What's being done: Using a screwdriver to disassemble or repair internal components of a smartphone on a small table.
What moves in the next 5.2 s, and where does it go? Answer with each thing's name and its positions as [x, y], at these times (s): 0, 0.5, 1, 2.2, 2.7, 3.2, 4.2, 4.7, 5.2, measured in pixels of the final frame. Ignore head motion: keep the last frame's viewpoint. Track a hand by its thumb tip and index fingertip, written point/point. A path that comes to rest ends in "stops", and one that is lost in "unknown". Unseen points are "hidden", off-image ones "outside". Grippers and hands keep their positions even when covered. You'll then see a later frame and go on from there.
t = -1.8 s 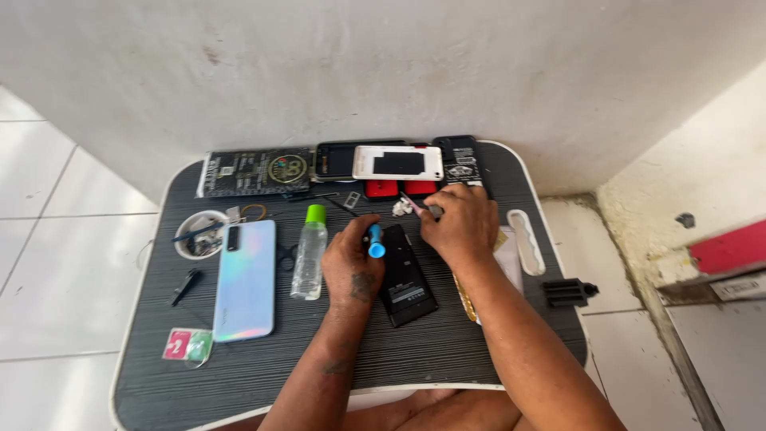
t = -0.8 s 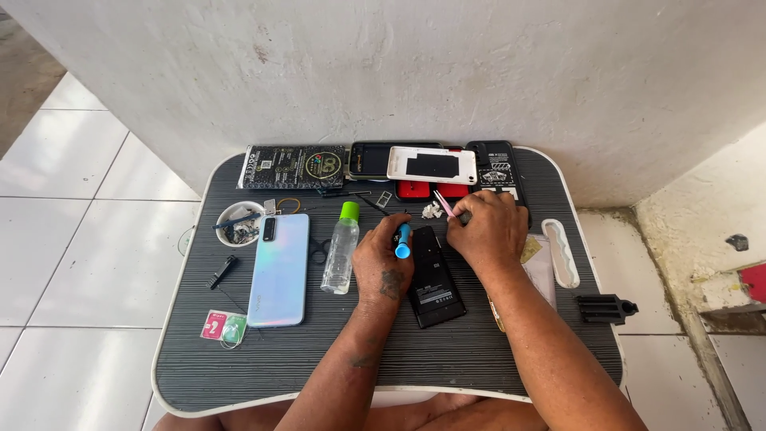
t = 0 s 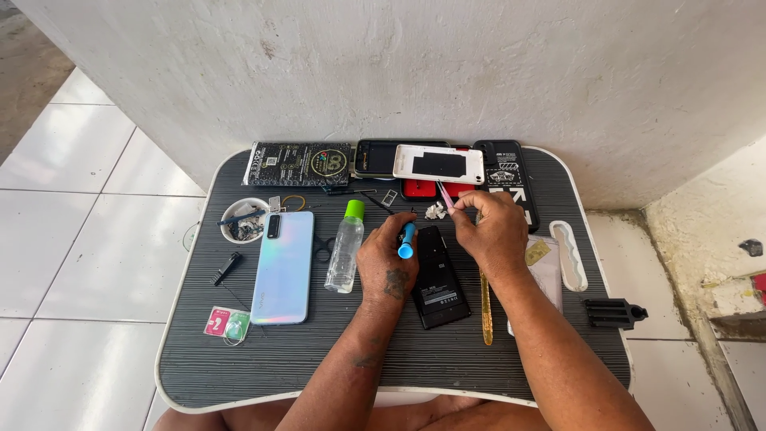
pink tweezers: [446, 199] [443, 199] [448, 227] [449, 240] stops
left hand: [413, 234]/[414, 218] [412, 233]/[413, 217] [410, 232]/[412, 217] [412, 237]/[414, 218] [410, 241]/[416, 222] [410, 249]/[419, 223] stops
right hand: [456, 214]/[457, 212] [452, 211]/[452, 209] [459, 237]/[444, 220] [456, 247]/[446, 237] stops

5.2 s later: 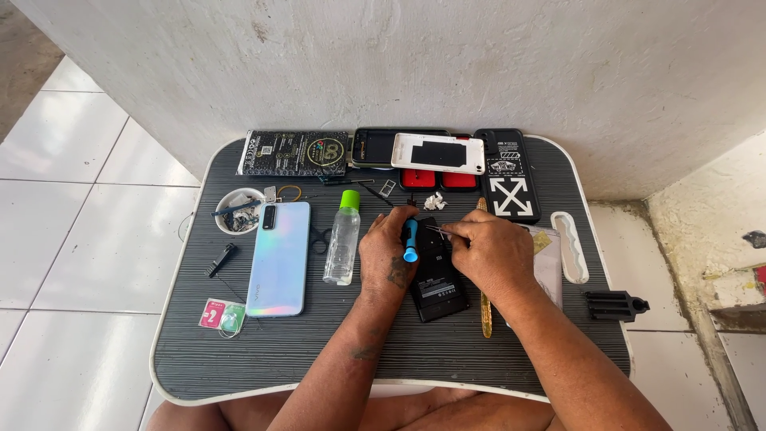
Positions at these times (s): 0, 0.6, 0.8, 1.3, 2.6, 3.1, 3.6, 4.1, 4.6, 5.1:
pink tweezers: [443, 230] [441, 228] [441, 229] [441, 228] [436, 226] [435, 226] [434, 225] [435, 225] [445, 214] [447, 208]
left hand: [410, 239]/[418, 212] [410, 239]/[417, 211] [410, 238]/[417, 212] [410, 238]/[417, 211] [409, 237]/[416, 211] [406, 236]/[416, 212] [405, 236]/[416, 213] [403, 236]/[415, 212] [414, 229]/[414, 208] [424, 231]/[421, 211]
right hand: [453, 236]/[444, 229] [454, 234]/[444, 229] [452, 235]/[443, 228] [453, 234]/[443, 228] [451, 233]/[439, 231] [449, 233]/[436, 232] [447, 230]/[436, 227] [446, 230]/[435, 227] [458, 226]/[449, 216] [455, 216]/[448, 208]

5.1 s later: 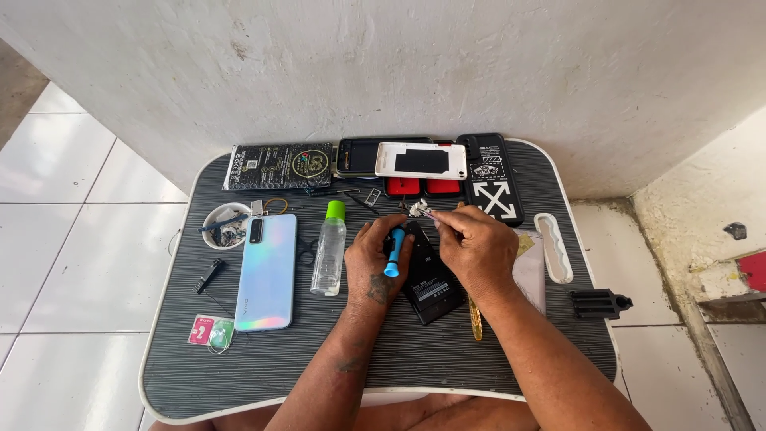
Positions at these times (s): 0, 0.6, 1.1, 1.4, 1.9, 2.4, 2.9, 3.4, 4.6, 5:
blue screwdriver: [395, 249] [384, 242] [380, 237] [380, 238] [381, 239] [380, 241] [382, 240] [385, 239] [403, 248] [438, 218]
pink tweezers: [431, 214] [432, 213] [432, 212] [431, 212] [432, 215] [437, 211] [434, 213] [425, 225] [415, 236] [415, 236]
left hand: [410, 237]/[405, 218] [405, 232]/[402, 217] [403, 229]/[401, 219] [404, 228]/[401, 219] [403, 229]/[401, 218] [403, 228]/[399, 214] [403, 228]/[400, 210] [400, 229]/[400, 205] [397, 228]/[407, 210] [408, 231]/[394, 210]
right hand: [439, 222]/[431, 214] [439, 219]/[430, 212] [440, 220]/[432, 214] [439, 221]/[430, 213] [441, 220]/[434, 212] [447, 217]/[441, 208] [449, 222]/[433, 209] [440, 232]/[432, 228] [402, 256]/[391, 252] [440, 226]/[443, 220]

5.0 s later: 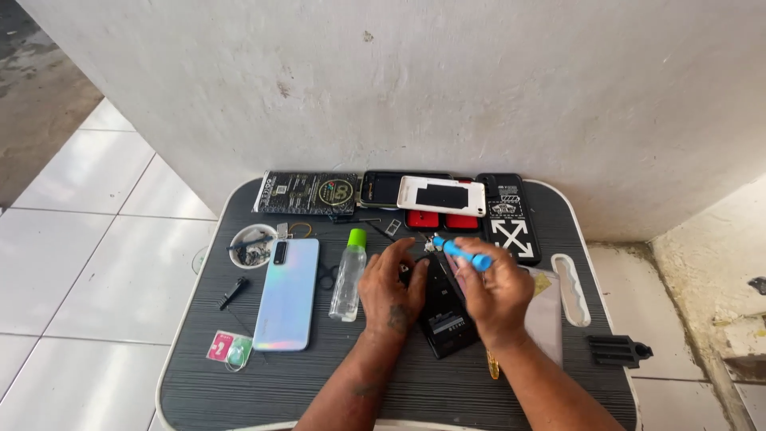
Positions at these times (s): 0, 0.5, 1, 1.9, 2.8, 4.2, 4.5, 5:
blue screwdriver: [457, 250] [492, 237] [492, 231] [480, 241] [471, 244] [462, 248] stops
left hand: [427, 261]/[414, 240] [437, 282]/[424, 257] [446, 295]/[429, 261] [434, 295]/[435, 268] [440, 294]/[438, 269] stops
right hand: [459, 258]/[463, 253] [503, 234]/[513, 219] [500, 224]/[515, 201] [485, 233]/[499, 204] [475, 235]/[487, 209] [456, 244]/[472, 228] [444, 250]/[460, 241] [454, 242]/[467, 222]

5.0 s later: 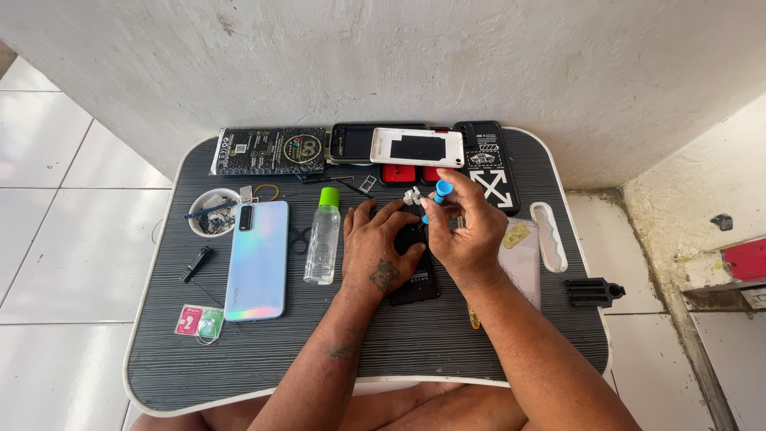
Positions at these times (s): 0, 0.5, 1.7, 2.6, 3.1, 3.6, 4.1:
right hand: [432, 195]/[445, 173] [425, 198]/[432, 181] [425, 200]/[414, 181] [428, 196]/[417, 171] [424, 196]/[415, 175] [428, 199]/[411, 171] [432, 195]/[420, 162]

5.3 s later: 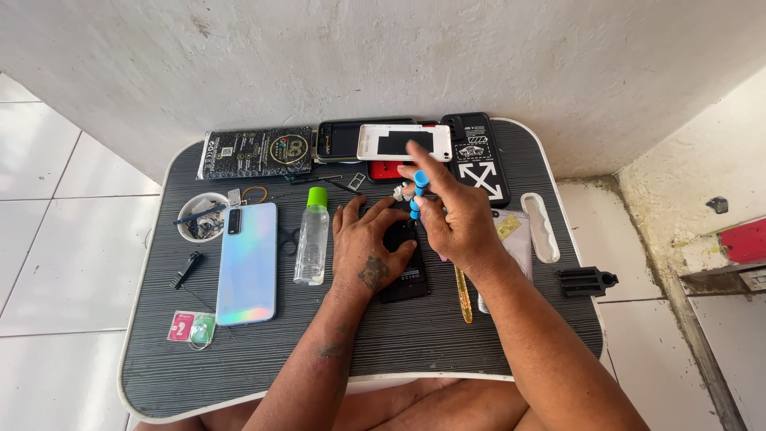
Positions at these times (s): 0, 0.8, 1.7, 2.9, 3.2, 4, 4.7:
blue screwdriver: [418, 196] [423, 195] [427, 196] [430, 194] [432, 193] [455, 181] [453, 181]
left hand: [411, 245]/[407, 219] [410, 245]/[406, 219] [410, 244]/[406, 219] [410, 244]/[405, 218] [410, 244]/[405, 218] [409, 236]/[403, 221] [405, 229]/[405, 225]
right hand: [421, 193]/[408, 149] [424, 193]/[419, 145] [427, 191]/[425, 148] [433, 186]/[433, 143] [435, 185]/[435, 143] [459, 175]/[491, 125] [459, 176]/[490, 125]

